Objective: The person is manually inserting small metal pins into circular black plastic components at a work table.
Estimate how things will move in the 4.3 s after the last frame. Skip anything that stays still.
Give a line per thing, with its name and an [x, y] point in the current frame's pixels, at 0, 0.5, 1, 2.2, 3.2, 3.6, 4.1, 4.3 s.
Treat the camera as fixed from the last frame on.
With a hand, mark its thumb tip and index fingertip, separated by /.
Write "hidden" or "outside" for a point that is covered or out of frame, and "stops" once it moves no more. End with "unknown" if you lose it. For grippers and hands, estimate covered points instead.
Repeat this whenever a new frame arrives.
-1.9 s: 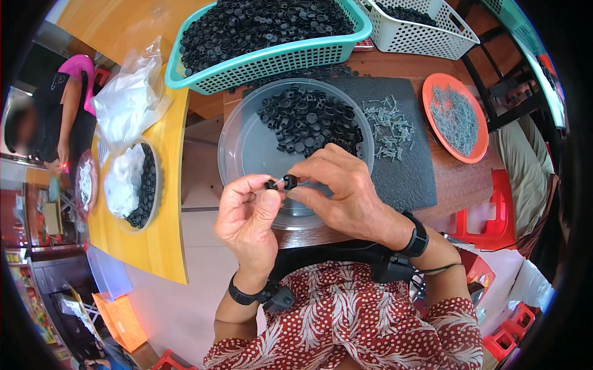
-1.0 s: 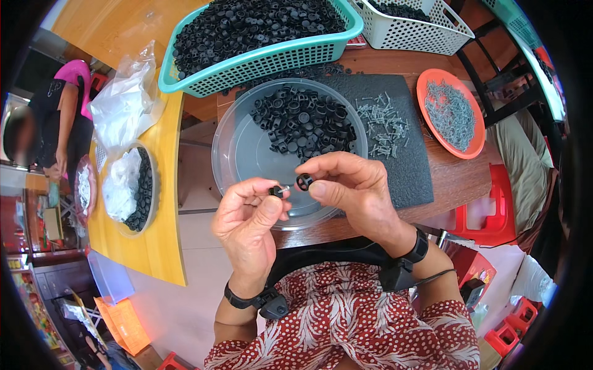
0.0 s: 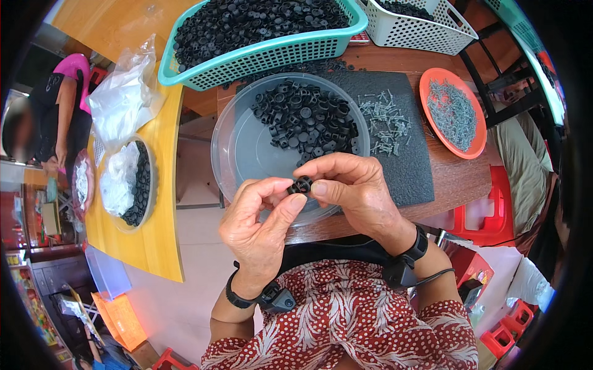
small black plastic wheel: [294, 189] [298, 189] [304, 190] [308, 196] hidden hidden hidden hidden
round black plastic housing: [304, 184] [303, 185] [308, 187] [311, 196] hidden hidden hidden hidden
left hand: [300, 196]/[286, 184] [306, 197]/[289, 179] [310, 202]/[297, 179] [326, 212]/[297, 196] [345, 249]/[344, 234] [308, 211]/[305, 202] [272, 184]/[272, 178] [269, 179]/[268, 173]
right hand: [313, 188]/[302, 174] [313, 191]/[302, 175] [317, 190]/[313, 178] [318, 196]/[320, 192] [413, 13]/[417, 5] [397, 251]/[399, 232] [386, 288]/[381, 274] [387, 291]/[381, 276]

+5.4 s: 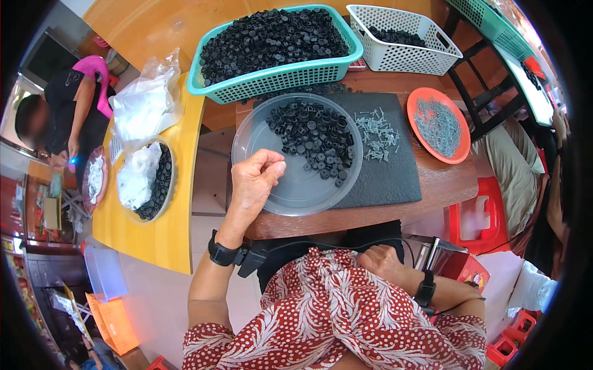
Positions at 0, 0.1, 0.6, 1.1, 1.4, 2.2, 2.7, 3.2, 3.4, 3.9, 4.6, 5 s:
small black plastic disc: hidden hidden hidden [286, 161] [286, 165] [296, 181] hidden hidden hidden hidden hidden hidden
small black plastic wheel: hidden hidden hidden hidden hidden hidden hidden hidden [317, 198] [300, 180] stops
left hand: [284, 164]/[283, 162] [284, 161]/[281, 157] [288, 163]/[287, 145] [287, 169]/[284, 156] [288, 172]/[284, 163] [296, 184]/[298, 174] [292, 161]/[299, 157] [318, 201]/[321, 190] [311, 203]/[316, 194] [300, 178]/[299, 176] [298, 173]/[299, 173] unknown
right hand: [364, 274]/[366, 263] [364, 274]/[365, 261] [363, 264]/[354, 250] [376, 274]/[364, 254] [359, 263]/[351, 248] [401, 255]/[399, 247] [374, 208]/[374, 199] [391, 170]/[390, 161] [404, 161]/[404, 151] [390, 166]/[386, 161] [387, 169]/[386, 166] [387, 169]/[379, 155]

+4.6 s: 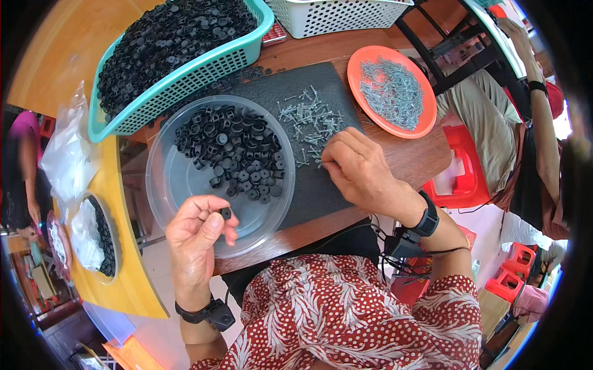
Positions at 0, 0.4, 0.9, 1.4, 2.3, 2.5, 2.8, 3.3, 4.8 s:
small black plastic wheel: [225, 214] [228, 214] [232, 215] [231, 212] [235, 216] [236, 216] [238, 216] [239, 216] [235, 224]
small metal pin: hidden hidden hidden hidden [284, 189] [245, 205] [252, 211] [244, 216] hidden
right hand: [334, 163]/[332, 162] [335, 163]/[319, 151] [331, 168]/[319, 144] [341, 169]/[346, 161] [305, 189]/[289, 168] [279, 205]/[257, 195] [261, 213]/[255, 204] [256, 215]/[253, 209] [249, 225]/[245, 219]

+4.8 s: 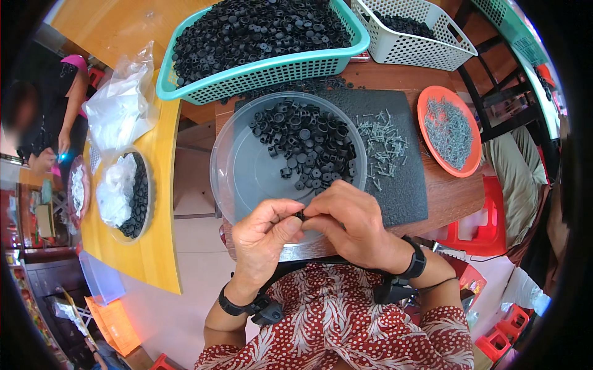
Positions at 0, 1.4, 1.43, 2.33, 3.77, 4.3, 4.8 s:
small black plastic wheel: [300, 216] [269, 193] [270, 193] [277, 198] [292, 206] [296, 208] [298, 208]
round black plastic housing: hidden [287, 203] [288, 202] [294, 202] [301, 202] stops
left hand: [296, 218]/[297, 204] [272, 198]/[266, 187] [271, 199]/[265, 187] [277, 203]/[274, 189] [293, 215]/[284, 201] [298, 216]/[288, 206] [302, 217]/[290, 202]
right hand: [314, 219]/[316, 212] [291, 218]/[298, 197] [292, 219]/[299, 197] [296, 215]/[302, 197] [310, 208]/[301, 189] [312, 204]/[301, 190] [311, 206]/[306, 193]

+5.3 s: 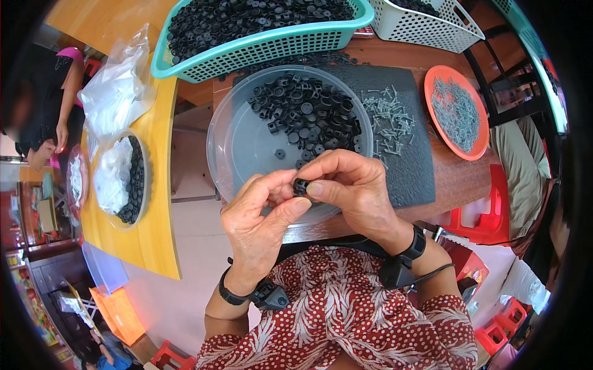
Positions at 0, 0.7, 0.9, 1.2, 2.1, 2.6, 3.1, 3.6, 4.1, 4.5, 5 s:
small black plastic wheel: [280, 154] [280, 154] [280, 154] [280, 154] [280, 154] [275, 159] [289, 174] hidden hidden hidden hidden
small metal pin: hidden hidden hidden hidden hidden hidden hidden [370, 176] [359, 183] [345, 169] [318, 177]
left hand: [306, 201]/[292, 173] [309, 199]/[296, 182] [310, 200]/[296, 184] [316, 196]/[296, 182] [284, 176]/[274, 156] [273, 164]/[276, 150] [294, 181]/[288, 168] [350, 193]/[362, 167] [351, 186]/[346, 181] [337, 172]/[331, 172] [315, 183]/[308, 181]
right hand: [312, 188]/[304, 175] [313, 190]/[308, 181] [313, 192]/[308, 183] [313, 188]/[310, 181] [440, 13]/[440, 7] [409, 97]/[409, 88] [382, 174]/[389, 167] [385, 177]/[383, 177] [368, 180]/[366, 178] [352, 174]/[352, 161] [331, 181]/[329, 163]

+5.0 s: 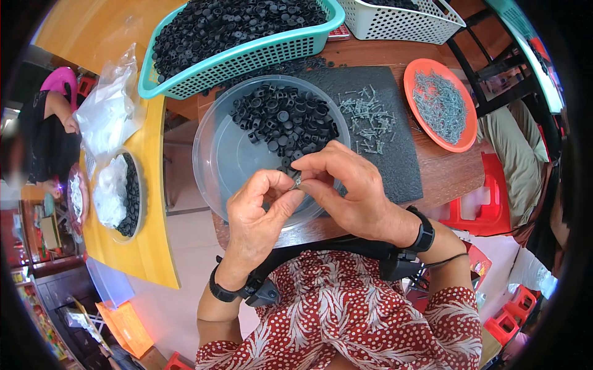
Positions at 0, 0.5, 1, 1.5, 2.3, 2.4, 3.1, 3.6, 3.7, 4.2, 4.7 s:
small metal pin: [297, 182] [274, 187] [273, 197] [266, 195] hidden hidden [275, 201] [271, 188] [270, 190] [267, 193] hidden
left hand: [295, 188]/[289, 187] [266, 185]/[271, 187] [268, 195]/[267, 182] [268, 203]/[260, 187] [269, 210]/[254, 183] [269, 213]/[253, 185] [276, 212]/[265, 193] [262, 196]/[259, 193] [259, 192]/[257, 188] [259, 192]/[263, 186] [265, 192]/[262, 195]
right hand: [310, 185]/[304, 167] [289, 191]/[276, 183] [290, 195]/[282, 181] [277, 194]/[272, 178] [281, 195]/[272, 184] [282, 196]/[273, 185] [281, 187]/[274, 182] [277, 185]/[268, 177] [277, 182]/[268, 174] [274, 183]/[266, 172] [274, 186]/[266, 169]

